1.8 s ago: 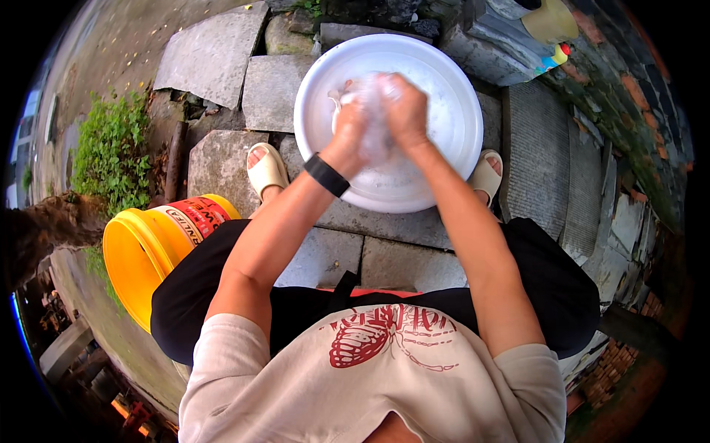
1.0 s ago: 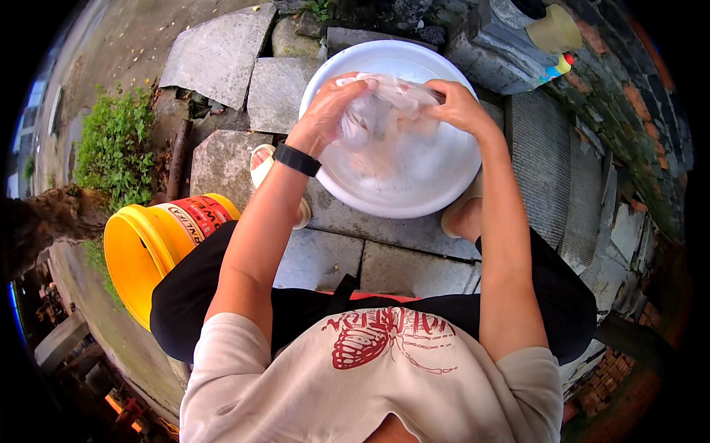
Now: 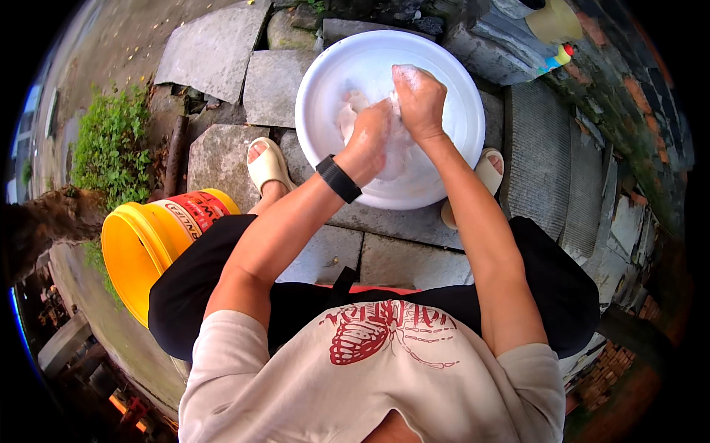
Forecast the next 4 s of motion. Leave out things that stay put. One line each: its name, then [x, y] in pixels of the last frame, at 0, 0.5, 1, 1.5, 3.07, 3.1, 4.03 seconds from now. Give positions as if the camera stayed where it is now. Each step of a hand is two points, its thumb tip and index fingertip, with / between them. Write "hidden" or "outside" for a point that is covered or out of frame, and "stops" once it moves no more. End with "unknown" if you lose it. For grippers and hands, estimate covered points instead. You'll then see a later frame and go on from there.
white floral garment: [386, 127] [396, 111] [366, 109] [403, 104] [384, 90] [381, 88] [364, 115]
left hand: [385, 102]/[398, 106] [370, 73]/[380, 79] [372, 94]/[386, 97] [407, 84]/[404, 96] [376, 72]/[376, 65] [369, 65]/[372, 58] [370, 84]/[381, 91]
right hand: [390, 78]/[393, 78] [433, 59]/[428, 68] [354, 94]/[365, 100] [438, 39]/[404, 37] [419, 101]/[415, 84] [421, 111]/[420, 95] [366, 80]/[372, 86]

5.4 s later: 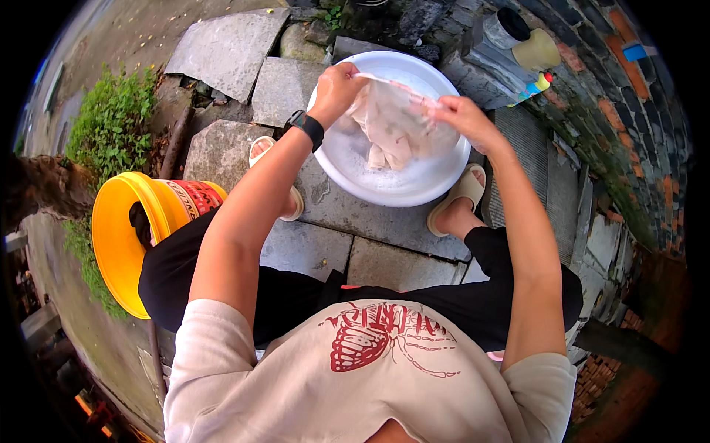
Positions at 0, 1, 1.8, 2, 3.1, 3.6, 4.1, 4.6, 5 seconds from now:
white floral garment: [396, 120] [410, 79] [419, 106] [404, 121] [369, 104] [374, 112] [378, 110] [393, 111] [395, 116]
left hand: [368, 77]/[359, 82] [378, 22]/[380, 8] [376, 113]/[381, 118] [367, 93]/[370, 104] [350, 35]/[360, 43] [383, 58]/[379, 75] [358, 46]/[374, 56] [401, 81]/[398, 89] [413, 80]/[405, 83]
right hand: [432, 114]/[433, 116] [454, 69]/[434, 54] [472, 63]/[465, 54] [444, 99]/[447, 103] [414, 127]/[418, 124] [399, 76]/[386, 80] [411, 79]/[399, 82] [442, 58]/[424, 61] [427, 64]/[414, 67]

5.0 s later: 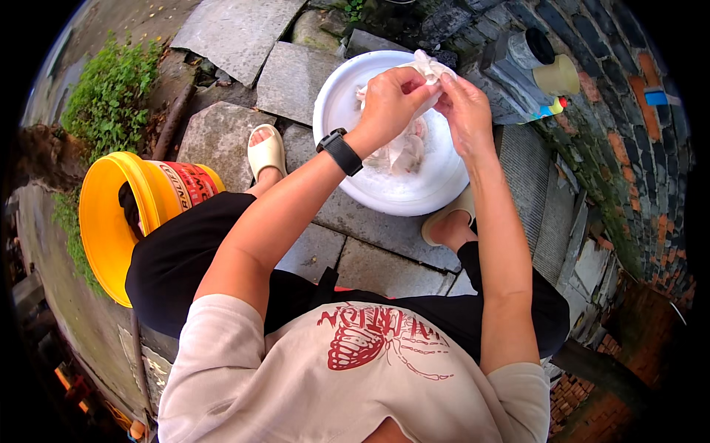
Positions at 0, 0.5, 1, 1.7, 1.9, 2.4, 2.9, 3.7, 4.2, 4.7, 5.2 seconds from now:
white floral garment: [408, 124] [405, 102] [412, 87] [432, 91] [422, 96] [429, 107] [429, 111] [422, 106] [385, 100] [422, 112] [420, 126]
left hand: [433, 90]/[423, 91] [391, 34]/[389, 37] [386, 21]/[401, 26] [408, 41]/[403, 40] [382, 63]/[379, 53] [395, 101]/[394, 80] [404, 107]/[386, 75] [400, 76]/[385, 53] [382, 76]/[405, 82] [404, 89]/[400, 91] [432, 99]/[425, 79]
right hand: [450, 76]/[436, 76] [474, 106]/[471, 94] [487, 96]/[480, 71] [519, 89]/[513, 72] [506, 73]/[493, 67] [490, 78]/[476, 74] [471, 88]/[460, 80] [455, 82]/[447, 79] [377, 137]/[385, 117] [456, 86]/[457, 85] [429, 101]/[431, 88]

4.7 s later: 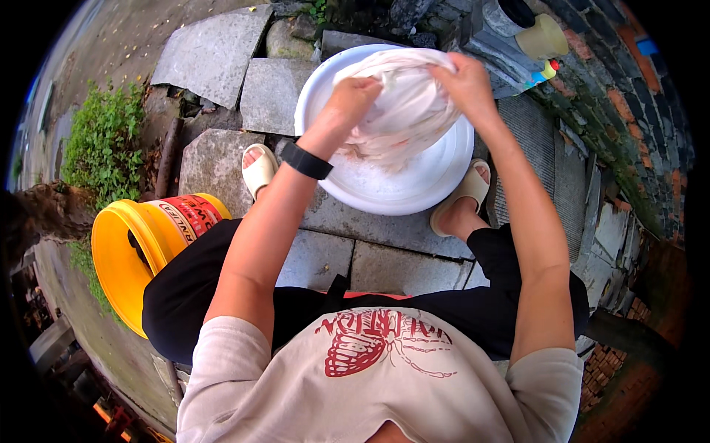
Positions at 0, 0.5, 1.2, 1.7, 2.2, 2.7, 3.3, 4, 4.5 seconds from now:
white floral garment: [402, 105] [399, 122] [388, 92] [419, 104] [392, 111] [391, 117] [385, 107] [399, 94] [348, 111]
left hand: [377, 85]/[376, 87] [405, 91]/[395, 71] [375, 40]/[379, 34] [390, 111]/[371, 72] [397, 79]/[398, 70] [378, 83]/[379, 75] [365, 69]/[368, 63] [414, 109]/[418, 100] [363, 102]/[377, 104]
right hand: [432, 71]/[434, 69] [402, 95]/[402, 79] [445, 95]/[438, 89] [436, 83]/[428, 79] [428, 94]/[425, 85] [431, 98]/[427, 87] [433, 103]/[430, 98] [428, 77]/[415, 68] [349, 134]/[339, 106]

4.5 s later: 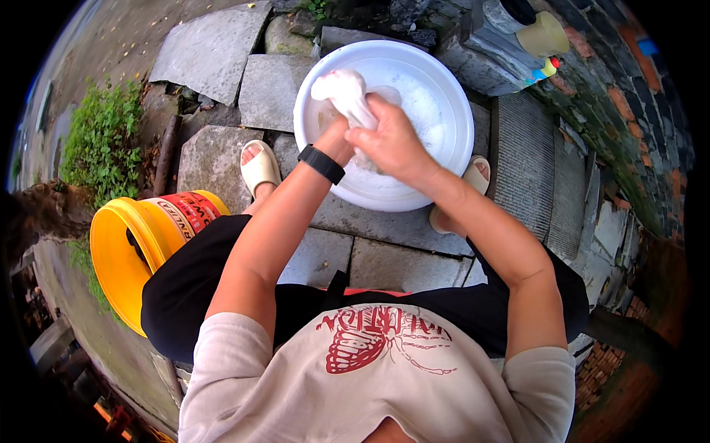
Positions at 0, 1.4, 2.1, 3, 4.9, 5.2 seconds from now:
white floral garment: [351, 106] [336, 57] [409, 64] [384, 118] [401, 136] [405, 133]
left hand: [365, 97]/[380, 100] [275, 5]/[281, 3] [367, 38]/[368, 34] [393, 52]/[403, 62] [399, 111]/[393, 110] [404, 185]/[389, 180]
right hand: [351, 130]/[342, 101] [444, 96]/[449, 108] [445, 64]/[418, 52] [419, 70]/[410, 62] [431, 116]/[419, 115] [404, 156]/[401, 180]

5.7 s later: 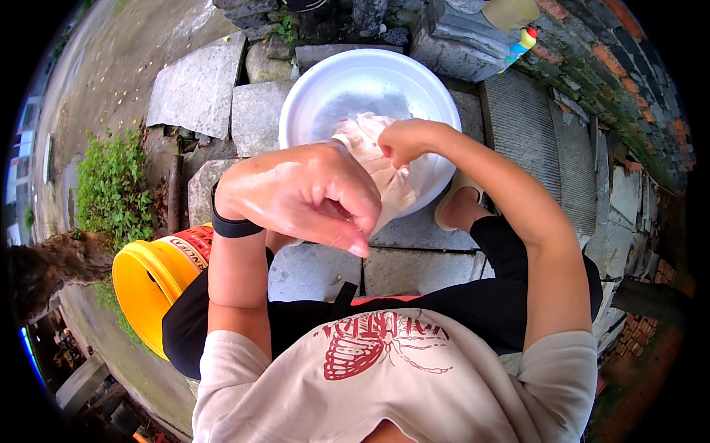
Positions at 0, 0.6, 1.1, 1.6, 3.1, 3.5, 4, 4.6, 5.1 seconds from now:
white floral garment: [377, 166] [393, 136] [368, 110] [380, 135] [379, 141] [370, 139] [372, 136] [377, 149] [362, 150]
left hand: [361, 260]/[338, 244] [367, 216]/[340, 193] [261, 50]/[262, 55] [351, 125]/[340, 100] [359, 86]/[383, 95] [369, 122]/[358, 104] [333, 92]/[351, 89] [373, 111]/[391, 110] [338, 104]/[349, 101]
right hand: [401, 165]/[394, 159] [441, 65]/[434, 59] [484, 30]/[441, 7] [439, 87]/[438, 90] [374, 90]/[379, 82] [380, 85]/[372, 82] [391, 90]/[388, 75] [376, 97]/[386, 106] [368, 96]/[371, 95]

